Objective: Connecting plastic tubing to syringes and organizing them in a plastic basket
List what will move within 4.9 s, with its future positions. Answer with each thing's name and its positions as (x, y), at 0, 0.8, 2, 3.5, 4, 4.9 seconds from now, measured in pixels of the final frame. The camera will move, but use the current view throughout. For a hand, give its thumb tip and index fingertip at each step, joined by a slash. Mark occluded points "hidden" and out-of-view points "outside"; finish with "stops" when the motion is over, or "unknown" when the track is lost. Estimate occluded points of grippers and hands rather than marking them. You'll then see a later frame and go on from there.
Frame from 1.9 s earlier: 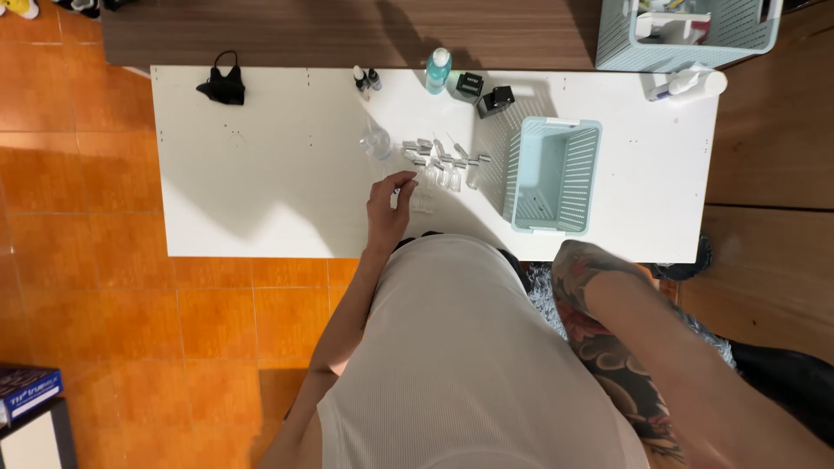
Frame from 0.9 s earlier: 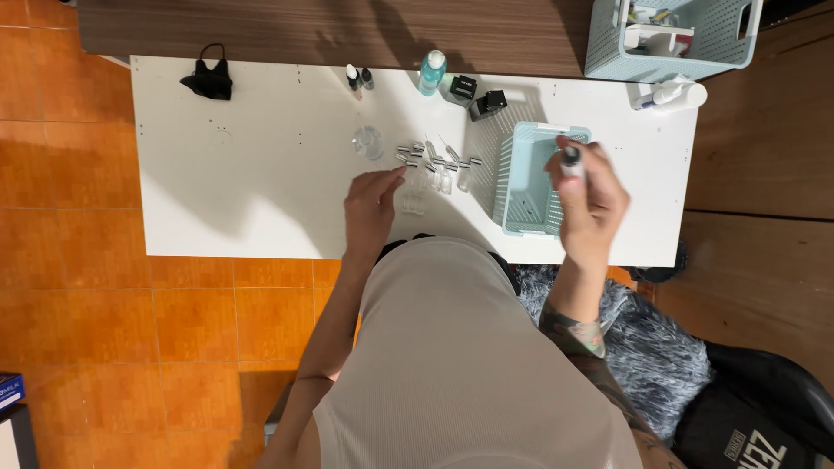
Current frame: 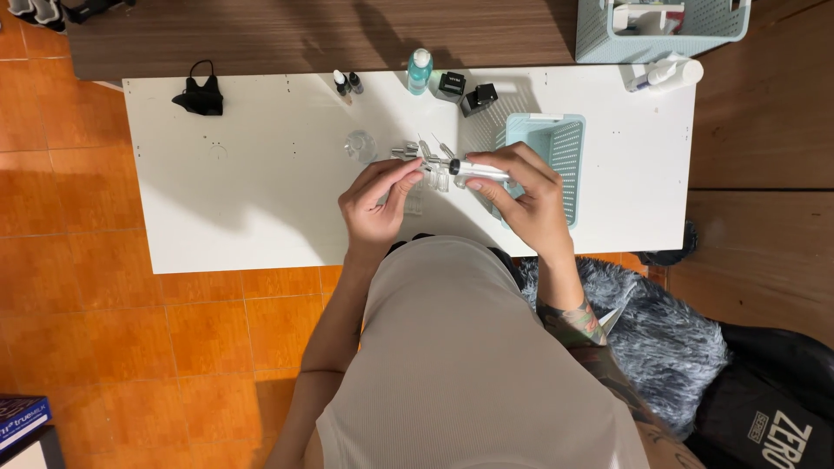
clear plastic syringe with white plunger: (480, 171) (473, 170) (460, 198) (483, 196) stops
left hand: (418, 171)/(422, 162) (420, 168)/(425, 163) (412, 193)/(420, 188) (430, 186)/(439, 182) (431, 190)/(439, 187) (432, 191)/(445, 193)
right hand: (466, 179)/(469, 156) (458, 178)/(459, 159) (452, 208)/(450, 191) (474, 201)/(473, 185) stops

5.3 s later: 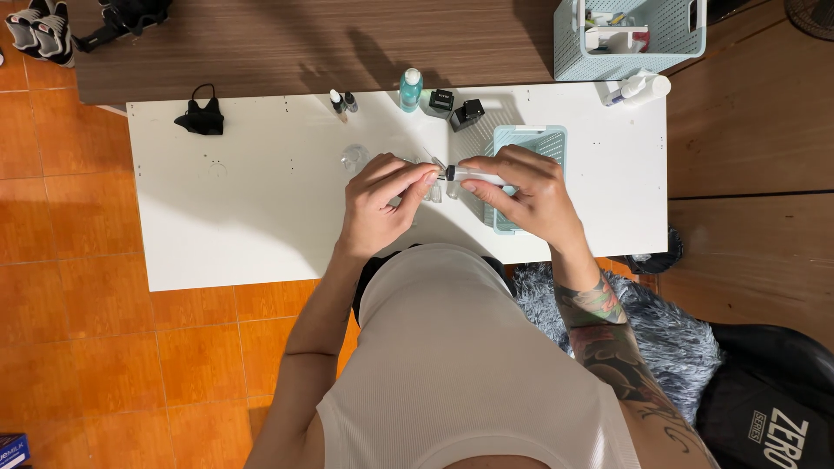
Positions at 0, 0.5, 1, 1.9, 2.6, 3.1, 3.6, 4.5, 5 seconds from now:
clear plastic syringe with white plunger: (476, 176) (510, 162) (509, 161) (509, 159) (504, 159) (457, 169) (427, 159) (419, 160) (421, 163)
clear plastic tubing with blue clamp: hidden (408, 173) (411, 174) (399, 161) (386, 160) (384, 170) (348, 159) (349, 138) (352, 138)
left hand: (428, 172)/(439, 169) (405, 176)/(419, 165) (411, 178)/(419, 175) (398, 177)/(401, 150) (385, 176)/(381, 141) (411, 188)/(406, 173) (405, 161)/(409, 135) stops
right hand: (464, 180)/(461, 166) (488, 166)/(488, 152) (489, 165)/(490, 152) (492, 160)/(494, 149) (486, 159)/(488, 149) (463, 171)/(453, 156) (454, 176)/(465, 145) (446, 185)/(454, 181) (446, 191)/(453, 190)

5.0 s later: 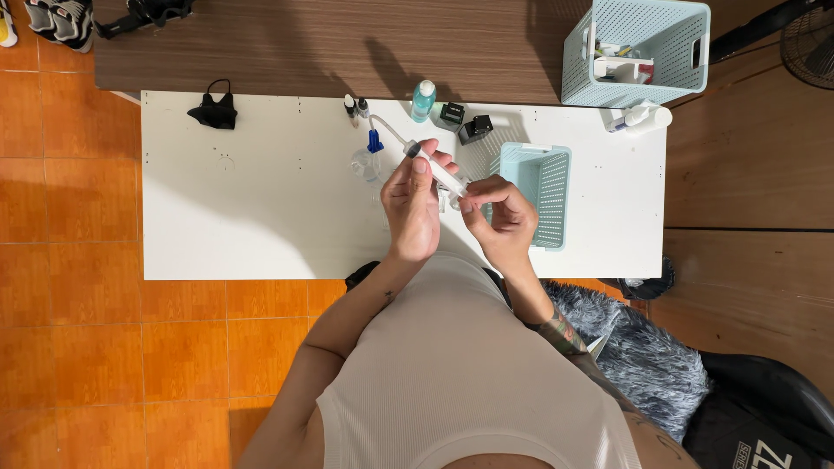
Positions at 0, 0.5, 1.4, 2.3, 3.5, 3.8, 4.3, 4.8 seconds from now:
clear plastic tubing with blue clamp: (374, 141) (375, 138) (372, 138) (367, 135) (364, 126) (373, 120) (382, 120) (388, 119)
left hand: (421, 164)/(431, 144) (419, 160)/(430, 138) (408, 159)/(420, 136) (396, 154)/(411, 133) (394, 150)/(408, 120) (409, 162)/(419, 129) (420, 167)/(435, 141) (427, 171)/(441, 145)
right hand: (460, 199)/(468, 199) (467, 206)/(474, 207) (469, 215)/(477, 216) (466, 220)/(476, 224) (465, 231)/(472, 231) (458, 233)/(464, 237) (454, 229)/(456, 241) (455, 226)/(458, 238)

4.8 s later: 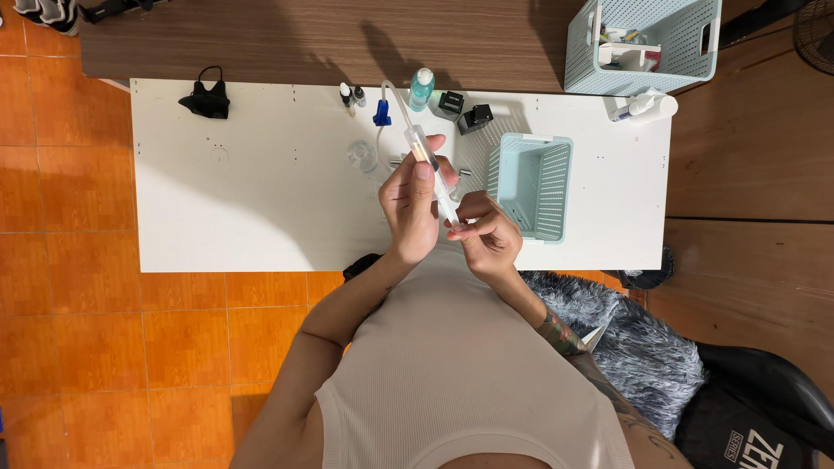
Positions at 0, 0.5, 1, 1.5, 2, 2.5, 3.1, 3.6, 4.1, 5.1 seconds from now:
left hand: (423, 168)/(438, 141) (428, 169)/(444, 143) (432, 173)/(448, 148) (432, 173)/(447, 146) (432, 173)/(448, 146) (434, 174)/(447, 148) (432, 173)/(448, 149) (424, 169)/(438, 144) (415, 159)/(427, 134) (407, 143)/(419, 119)
right hand: (452, 224)/(454, 237) (451, 223)/(456, 234) (451, 224)/(458, 230) (449, 221)/(456, 227) (450, 217)/(457, 224) (450, 214)/(457, 221) (448, 213)/(457, 216) (442, 214)/(453, 213) (440, 213)/(450, 216) (448, 222)/(458, 229)

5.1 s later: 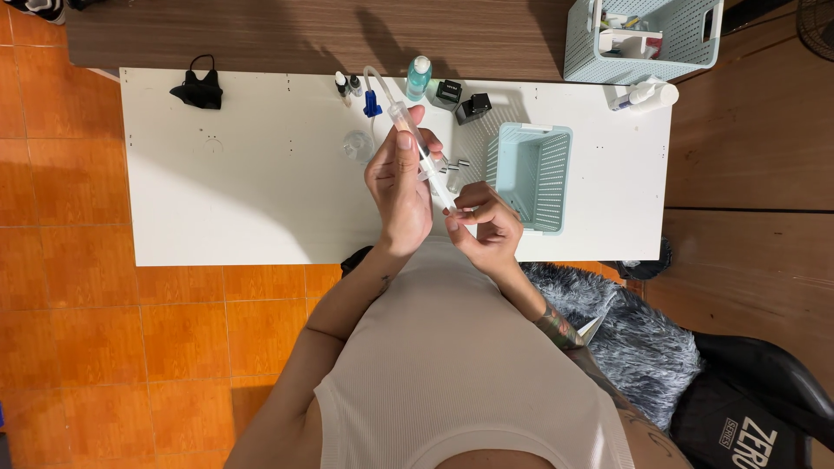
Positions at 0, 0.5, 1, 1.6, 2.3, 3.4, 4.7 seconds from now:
clear plastic syringe with white plunger: (422, 159) (421, 158) (424, 159) (499, 169) (578, 155) (591, 161) (661, 147)
clear plastic tubing with blue clamp: (371, 104) (367, 102) (367, 100) (406, 156) (464, 174) (459, 211) (451, 189)
left hand: (405, 135)/(417, 110) (400, 132)/(411, 105) (398, 132)/(411, 103) (461, 155)/(471, 138) (496, 184)/(500, 163) (504, 194)/(508, 192) (485, 184)/(490, 178)
right hand: (447, 215)/(457, 222) (447, 221)/(458, 226) (452, 222)/(461, 224) (470, 192)/(495, 152) (540, 164)/(543, 138) (564, 183)/(549, 154) (627, 175)/(621, 145)

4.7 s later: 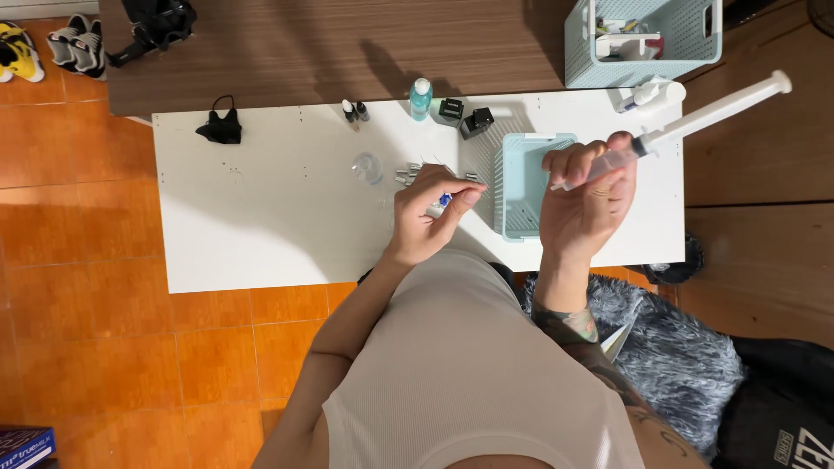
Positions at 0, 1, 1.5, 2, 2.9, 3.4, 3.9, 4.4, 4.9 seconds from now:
clear plastic syringe with white plunger: (649, 143) (489, 190) (501, 185) (503, 187) (515, 188) (499, 182) (517, 156) (510, 173) (502, 202)
clear plastic tubing with blue clamp: (444, 199) (444, 198) (458, 194) (455, 192) (468, 198) (479, 196) (410, 209) (367, 218) (337, 223)
left hand: (476, 192)/(481, 186) (437, 176)/(448, 152) (455, 183)/(465, 170) (457, 186)/(467, 172) (472, 196)/(477, 196) (466, 199)/(476, 197) (348, 197)/(359, 196) (340, 242)/(341, 240) (378, 271)/(379, 262)
right hand: (619, 173)/(610, 144) (444, 206)/(447, 197) (463, 196)/(460, 188) (458, 204)/(458, 187) (467, 200)/(467, 193) (470, 203)/(462, 192) (524, 169)/(497, 164) (503, 171)/(495, 166) (488, 202)/(482, 197)

